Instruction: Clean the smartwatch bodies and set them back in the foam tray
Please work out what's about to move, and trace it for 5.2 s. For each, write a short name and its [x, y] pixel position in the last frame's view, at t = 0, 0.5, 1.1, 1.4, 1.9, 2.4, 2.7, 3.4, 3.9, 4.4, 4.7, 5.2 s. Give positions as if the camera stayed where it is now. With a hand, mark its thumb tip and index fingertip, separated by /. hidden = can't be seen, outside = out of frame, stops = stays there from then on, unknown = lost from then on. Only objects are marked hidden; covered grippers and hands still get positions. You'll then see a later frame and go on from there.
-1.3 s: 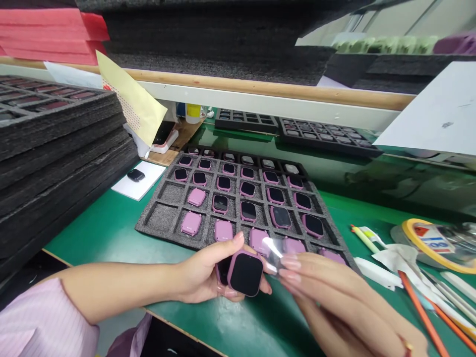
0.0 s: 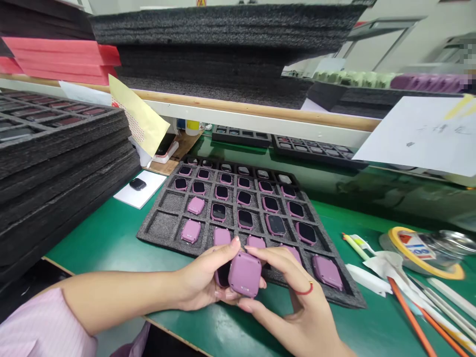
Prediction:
purple smartwatch body: [245, 275] [242, 272] [172, 200] stops
purple smartwatch body: [222, 275] [223, 275] [244, 304] [239, 308] [241, 265] [241, 269] [241, 270] [243, 268] [242, 279] [252, 228] [171, 221] [167, 226]
clear protective film: hidden hidden hidden hidden [236, 265] [281, 239] [281, 249] [244, 264] hidden hidden hidden hidden
left hand: [248, 240]/[258, 279] [245, 235]/[252, 270] [265, 309]/[243, 349] [257, 286]/[245, 346] [238, 227]/[249, 268] [240, 229]/[263, 263] [241, 230]/[264, 262] [248, 237]/[253, 267] [244, 234]/[253, 272] [267, 293]/[254, 299] outside/[250, 356] outside/[249, 347]
right hand: [240, 293]/[246, 250] [237, 282]/[240, 247] [165, 205]/[170, 195] [202, 205]/[197, 198] [232, 278]/[237, 281] [301, 239]/[302, 248] [296, 247]/[301, 246] [246, 294]/[242, 275] [238, 291]/[248, 256] [241, 236]/[244, 219] [163, 233]/[169, 214] [219, 217]/[213, 209]

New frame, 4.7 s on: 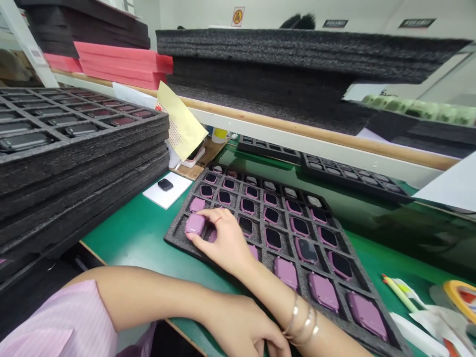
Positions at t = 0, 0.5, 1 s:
purple smartwatch body: [245, 225] [247, 226] [277, 235]
right hand: [191, 237]/[197, 218] [246, 230]/[240, 220] [276, 244]/[262, 228]

